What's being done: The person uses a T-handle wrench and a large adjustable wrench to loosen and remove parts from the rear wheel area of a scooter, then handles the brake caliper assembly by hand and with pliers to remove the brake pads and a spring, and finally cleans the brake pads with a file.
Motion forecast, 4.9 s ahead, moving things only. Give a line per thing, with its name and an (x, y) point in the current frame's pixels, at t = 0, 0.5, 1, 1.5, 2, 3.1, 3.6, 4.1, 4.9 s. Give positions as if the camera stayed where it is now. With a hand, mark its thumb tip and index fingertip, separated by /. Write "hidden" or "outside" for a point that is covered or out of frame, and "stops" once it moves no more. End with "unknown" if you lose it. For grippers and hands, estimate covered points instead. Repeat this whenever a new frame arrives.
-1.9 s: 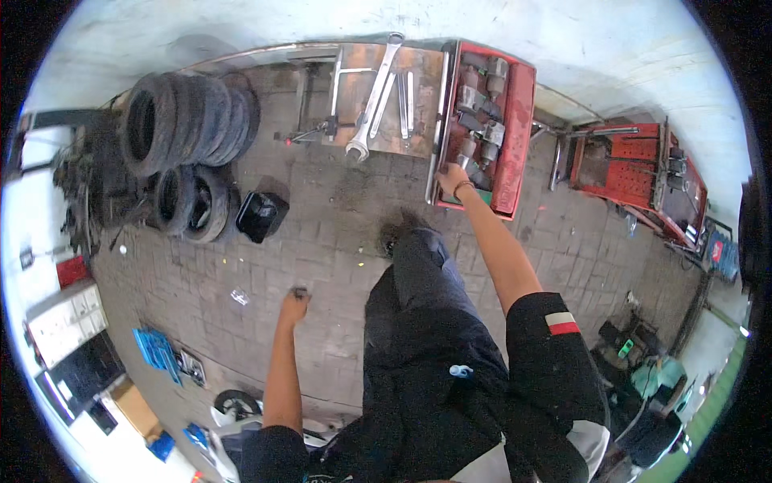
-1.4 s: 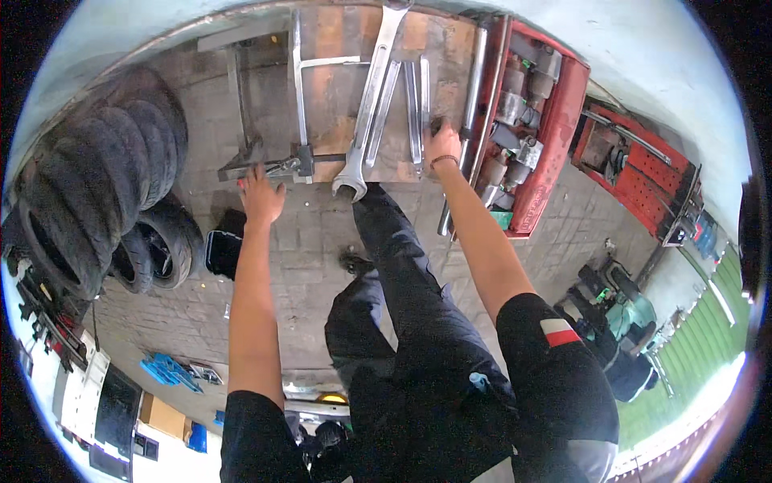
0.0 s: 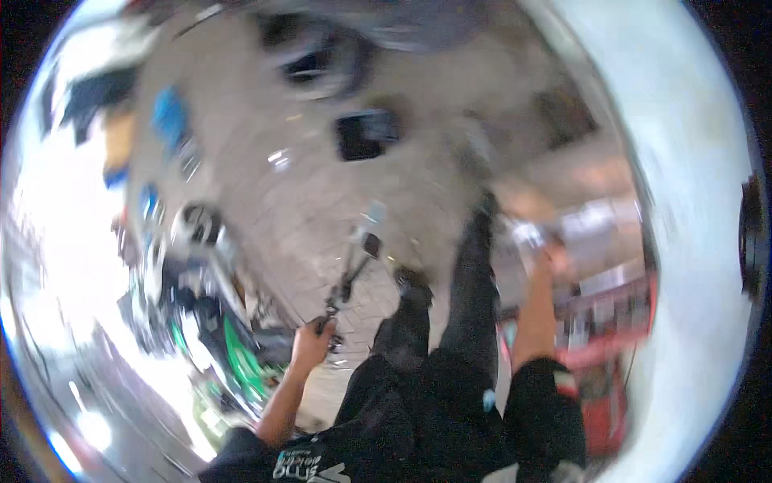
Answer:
ratcheting tire bead breaker with red-tipped handle: (346, 284) (356, 364) (384, 417) (376, 428) (371, 436) (285, 380) (294, 372) (303, 366) (289, 381)
pair of chrome tire levers: (569, 243) (557, 258) (350, 315) (308, 376) (311, 388) (315, 348) stops
left hand: (336, 322)/(330, 323) (366, 377)/(368, 380) (393, 420)/(402, 422) (389, 429)/(398, 428) (372, 435)/(378, 436) (291, 383)/(295, 382) (302, 374)/(304, 373) (313, 372)/(316, 370) (296, 386)/(291, 381)
right hand: (537, 235)/(543, 239) (459, 260)/(467, 252) (360, 314)/(366, 305) (312, 372)/(314, 365) (314, 387)/(315, 382) (320, 352)/(320, 348) (306, 376)/(308, 373) (292, 385)/(294, 385) (293, 387)/(291, 383)

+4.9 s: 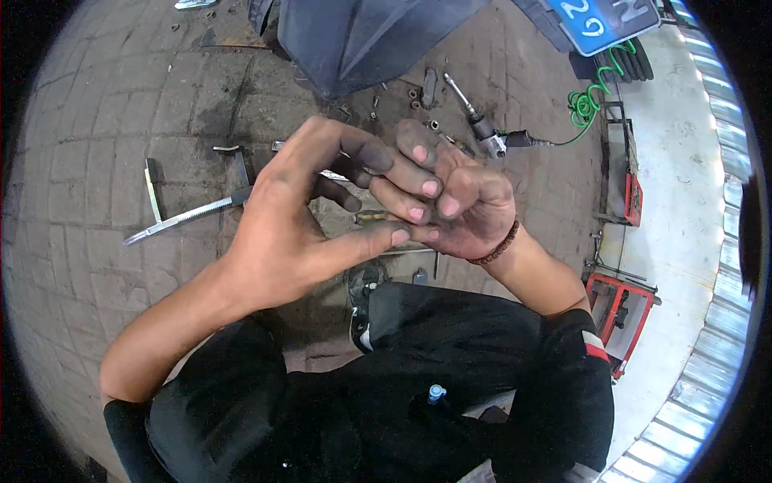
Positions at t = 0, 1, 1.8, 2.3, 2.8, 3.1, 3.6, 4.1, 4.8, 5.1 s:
ratcheting tire bead breaker with red-tipped handle: (235, 197) (246, 195) (229, 205) (235, 209) (229, 210) (231, 208) (219, 208) (238, 203) (327, 222) (338, 226)
black scooter wheel with tire: (331, 39) (331, 39) (331, 39) (331, 39) (331, 39) (331, 39) (331, 39) (331, 39) (331, 39) (351, 19)
combination pliers with red and blue handles: (416, 159) (416, 159) (416, 159) (409, 159) hidden hidden hidden (439, 179) stops
left hand: (389, 242)/(371, 155) (151, 237)/(128, 225) (138, 239)/(131, 231) (171, 195)/(167, 183) (176, 206)/(172, 197) (171, 215)/(167, 204) (153, 228)/(141, 226) (150, 208)/(145, 210) (200, 198)/(197, 193) (275, 85)/(256, 62)
right hand: (460, 200)/(429, 157) (278, 243)/(286, 223) (326, 212)/(332, 205) (407, 166)/(410, 149) (406, 161)/(405, 155) (409, 154)/(415, 150) (411, 155)/(416, 151) (301, 263)/(298, 247) (349, 253)/(350, 263) (351, 251)/(359, 280)

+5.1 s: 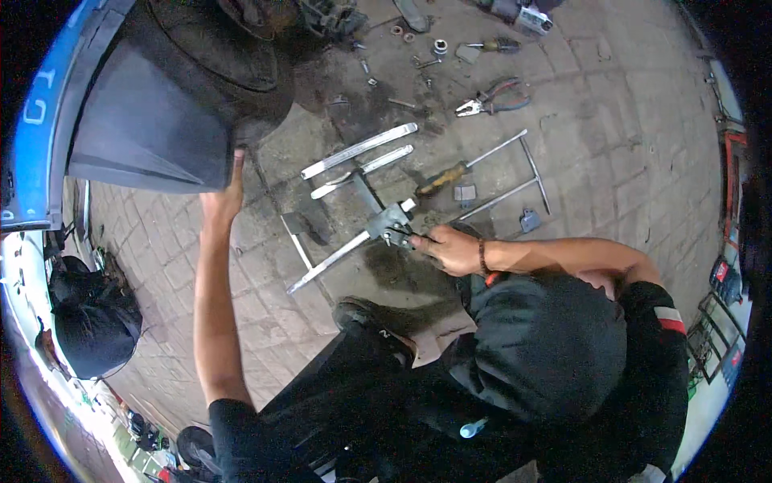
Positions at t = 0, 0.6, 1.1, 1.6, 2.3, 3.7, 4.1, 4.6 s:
ratcheting tire bead breaker with red-tipped handle: (388, 222) (386, 186) (344, 118) (345, 122) (348, 145) (330, 150) (314, 162) (313, 160)
black scooter wheel with tire: (235, 60) (217, 67) stops
left hand: (240, 158)/(220, 150) (256, 214)/(248, 217) (260, 188)/(265, 196) (262, 179)/(262, 185) (262, 184)/(255, 184) (254, 177)/(248, 181) (249, 176)/(239, 175) (246, 168)/(237, 171)
right hand: (411, 242)/(437, 264) (416, 205)/(433, 232) (334, 195)/(336, 197) (363, 194)/(365, 185) (338, 217)/(340, 216) (380, 205)/(389, 204) (339, 248)/(348, 250) (272, 282)/(289, 291)

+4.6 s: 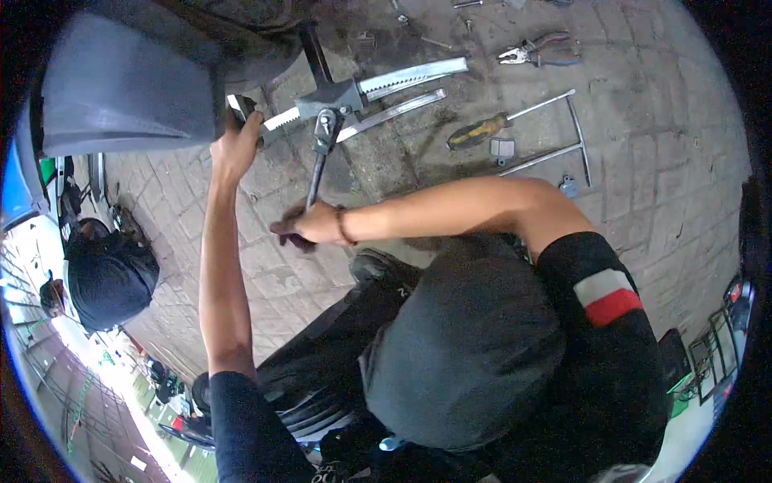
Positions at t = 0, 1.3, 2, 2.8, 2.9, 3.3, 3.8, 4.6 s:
ratcheting tire bead breaker with red-tipped handle: (329, 103) (320, 112) (303, 117) (291, 118) (286, 121) (279, 129) (272, 126) (356, 111)
left hand: (254, 115)/(245, 119) (247, 118)/(242, 118) (244, 119)/(240, 121) (232, 119)/(229, 126) (229, 121)/(228, 130) (228, 121)/(227, 126) (227, 115)/(224, 123) (241, 126)/(233, 134)
right hand: (283, 237)/(301, 246) (407, 216)/(416, 225) (405, 244)/(404, 245) (236, 222)/(238, 228) (275, 256)/(281, 257) (361, 248)/(373, 255) (252, 252)/(260, 261) (432, 184)/(464, 178)

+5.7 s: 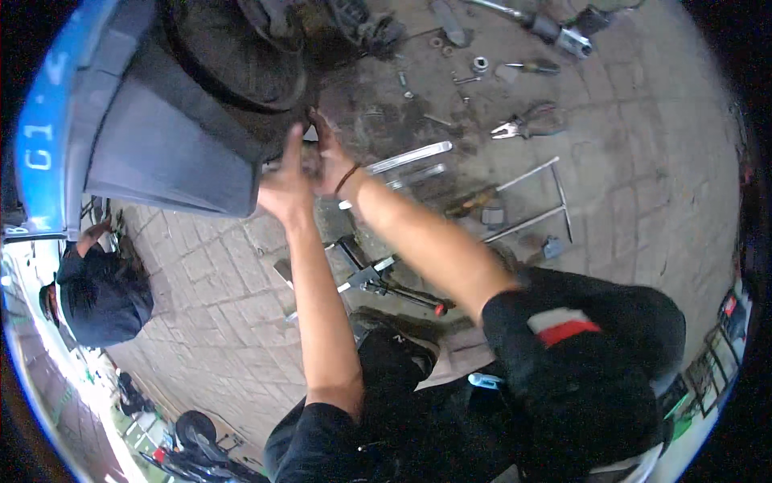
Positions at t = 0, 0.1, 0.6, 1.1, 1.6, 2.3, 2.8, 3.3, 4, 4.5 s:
black scooter wheel with tire: (247, 66) (233, 84) (219, 90) (230, 83) (233, 75) (230, 87) (227, 77) (231, 81) (228, 79) (234, 88)
left hand: (287, 129)/(257, 135) (283, 121)/(254, 129) (254, 122)/(242, 128) (259, 122)/(230, 129) (270, 111)/(237, 131) (265, 122)/(233, 139) (269, 127)/(248, 144) (289, 116)/(265, 129) (283, 118)/(253, 138) (265, 112)/(235, 122)
right hand: (307, 102)/(282, 132) (308, 107)/(273, 120) (303, 113)/(265, 123) (296, 119)/(260, 124) (305, 100)/(268, 100) (305, 104)/(266, 103) (300, 98)/(270, 98) (310, 105)/(278, 113) (307, 97)/(270, 104) (302, 105)/(254, 110)

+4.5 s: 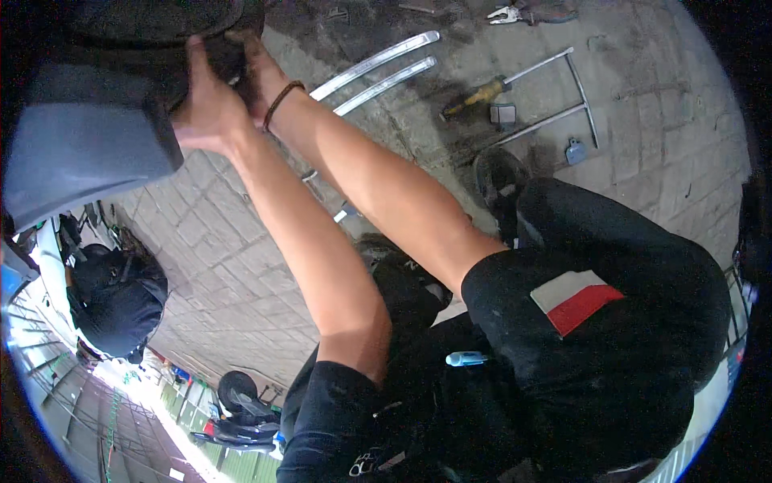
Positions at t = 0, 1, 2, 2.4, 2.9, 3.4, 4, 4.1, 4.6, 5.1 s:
black scooter wheel with tire: (163, 30) (176, 17) (169, 25) (162, 20) (157, 29) (163, 17) (190, 10) (192, 0) (237, 41) (229, 24)
left hand: (190, 37)/(162, 63) (212, 58)/(180, 78) (190, 57)/(179, 67) (210, 42)/(178, 71) (194, 60)/(165, 78) (207, 50)/(179, 80) (211, 45)/(190, 65) (202, 46)/(181, 64) (223, 90)/(207, 94) (261, 193)/(248, 168)
right hand: (243, 17)/(190, 43) (239, 34)/(203, 55) (230, 32)/(196, 51) (256, 8)/(206, 28) (242, 16)/(191, 44) (256, 11)/(202, 32) (246, 21)/(207, 51) (241, 18)/(200, 44) (344, 62)/(351, 41) (489, 53)/(470, 35)

